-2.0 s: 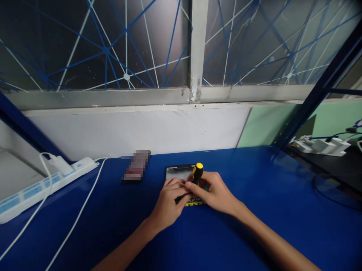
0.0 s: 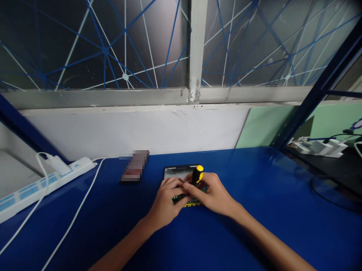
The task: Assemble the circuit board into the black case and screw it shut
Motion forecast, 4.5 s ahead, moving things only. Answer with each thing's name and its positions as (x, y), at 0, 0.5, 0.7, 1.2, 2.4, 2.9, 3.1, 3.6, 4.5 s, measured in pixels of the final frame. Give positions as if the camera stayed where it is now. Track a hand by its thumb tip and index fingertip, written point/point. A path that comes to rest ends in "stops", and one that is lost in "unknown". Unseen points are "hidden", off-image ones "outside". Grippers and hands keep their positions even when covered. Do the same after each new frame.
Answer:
black and yellow screwdriver: (197, 175) (195, 170) (194, 170) (193, 171) (223, 148) (228, 147) (226, 148) (203, 160) (179, 162)
left hand: (191, 195)/(193, 195) (191, 195)/(195, 195) (189, 194)/(196, 197) (188, 194)/(194, 196) (193, 189)/(196, 188) (212, 185)/(216, 182) (203, 182)/(210, 179) (173, 188)/(179, 185) (171, 185)/(176, 185)
right hand: (186, 185)/(184, 186) (189, 180)/(188, 180) (188, 180)/(190, 183) (189, 181)/(191, 185) (216, 154)/(217, 160) (222, 150)/(223, 155) (220, 152)/(220, 154) (196, 167)/(198, 170) (173, 171)/(178, 176)

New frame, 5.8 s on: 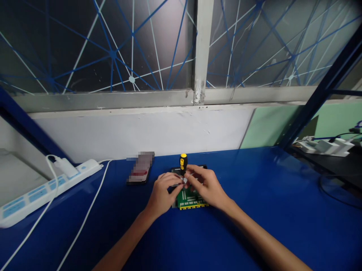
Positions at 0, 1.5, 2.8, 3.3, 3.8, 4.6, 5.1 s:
black and yellow screwdriver: (183, 165) (187, 165) (189, 165) (191, 164) (189, 165) (191, 165) (187, 166)
right hand: (186, 177)/(182, 173) (184, 176)/(187, 181) (185, 176)/(186, 163) (188, 174)/(187, 167) (187, 174)/(187, 170) (187, 174)/(189, 169) (185, 176)/(186, 172)

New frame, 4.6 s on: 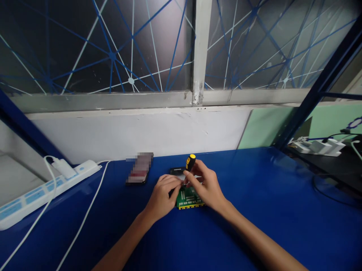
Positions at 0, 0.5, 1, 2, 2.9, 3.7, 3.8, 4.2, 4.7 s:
black and yellow screwdriver: (189, 165) (186, 166) (183, 168) (198, 157) (231, 160) (225, 173) (224, 173) (223, 174) hidden
green circuit board with yellow ports: (190, 197) (190, 197) (190, 197) (190, 197) (190, 197) (190, 197) (191, 199) (191, 199) (188, 187)
left hand: (181, 185)/(185, 188) (181, 185)/(185, 186) (183, 185)/(186, 187) (185, 186)/(187, 186) (220, 182)/(216, 186) (187, 207)/(187, 189) (187, 210)/(187, 188) (182, 208)/(184, 191) (181, 197)/(180, 177)
right hand: (186, 174)/(188, 169) (184, 176)/(185, 172) (183, 178)/(183, 177) (194, 165)/(193, 165) (232, 163)/(232, 165) (223, 176)/(230, 180) (222, 176)/(230, 180) (226, 167)/(234, 171) (206, 186)/(205, 169)

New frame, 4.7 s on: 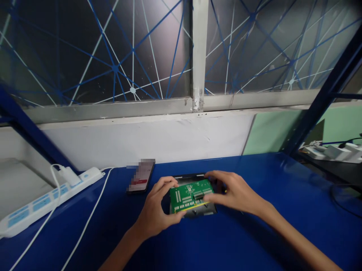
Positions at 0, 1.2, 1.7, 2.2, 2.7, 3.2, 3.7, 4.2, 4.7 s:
green circuit board with yellow ports: (191, 195) (192, 186) (189, 189) (189, 189) (192, 192) (190, 190) (189, 185) (192, 189) (193, 191)
left hand: (181, 208)/(180, 187) (179, 197)/(175, 178) (174, 189)/(166, 206) (175, 188)/(167, 205) (178, 195)/(168, 214) (175, 188)/(167, 204) (171, 186)/(172, 201) (178, 203)/(177, 178) (176, 203)/(175, 176)
right hand: (207, 197)/(207, 178) (207, 197)/(206, 177) (209, 185)/(203, 181) (209, 187)/(204, 177) (210, 184)/(206, 176) (209, 188)/(203, 181) (208, 190)/(205, 182) (207, 198)/(208, 177) (210, 201)/(207, 178)

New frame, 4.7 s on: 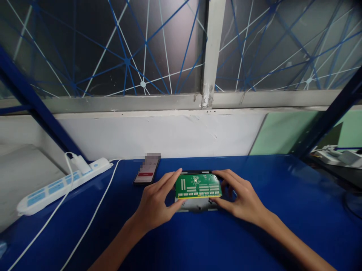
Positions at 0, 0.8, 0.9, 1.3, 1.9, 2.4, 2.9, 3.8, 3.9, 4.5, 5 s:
black and yellow screwdriver: hidden (225, 177) (225, 177) (225, 177) (225, 177) (225, 177) (227, 181) (238, 164) (235, 164) (232, 166) (223, 174)
green circuit board with yellow ports: (198, 187) (200, 203) (200, 203) (200, 201) (200, 202) (200, 201) (204, 202) stops
left hand: (182, 196)/(182, 170) (188, 217)/(192, 195) (188, 217)/(192, 195) (190, 216)/(192, 192) (188, 216)/(191, 193) (188, 215)/(191, 193) (190, 216)/(192, 191) (193, 220)/(197, 195) (194, 221)/(197, 196) (195, 216)/(197, 198) (205, 216)/(205, 212)
right hand: (216, 197)/(213, 175) (217, 217)/(213, 194) (217, 216)/(214, 195) (217, 215)/(214, 195) (216, 214)/(213, 193) (214, 212)/(213, 191) (226, 175)/(229, 172) (238, 160)/(236, 160) (236, 162)/(234, 160) (232, 165)/(231, 163) (226, 174)/(224, 171)

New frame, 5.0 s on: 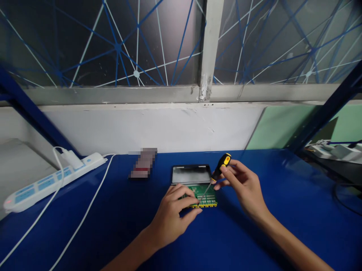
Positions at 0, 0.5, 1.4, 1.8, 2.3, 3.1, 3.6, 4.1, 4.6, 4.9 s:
black and yellow screwdriver: (219, 169) (220, 169) (218, 172) (214, 173) (211, 174) (207, 176) (204, 173) (208, 175) (200, 176) (201, 174)
left hand: (201, 210)/(201, 206) (196, 202)/(199, 206) (195, 200)/(197, 204) (189, 198)/(203, 195) (190, 199)/(205, 196) (201, 194)/(205, 193) (198, 194)/(200, 201) (199, 194)/(201, 201) (197, 192)/(196, 202) (197, 193)/(196, 203)
right hand: (223, 168)/(221, 166) (224, 169)/(221, 166) (219, 177)/(221, 166) (214, 182)/(216, 167) (211, 184)/(212, 168) (202, 183)/(205, 160) (204, 187)/(205, 156) (207, 188)/(207, 159) (201, 189)/(202, 163) (202, 188)/(200, 165)

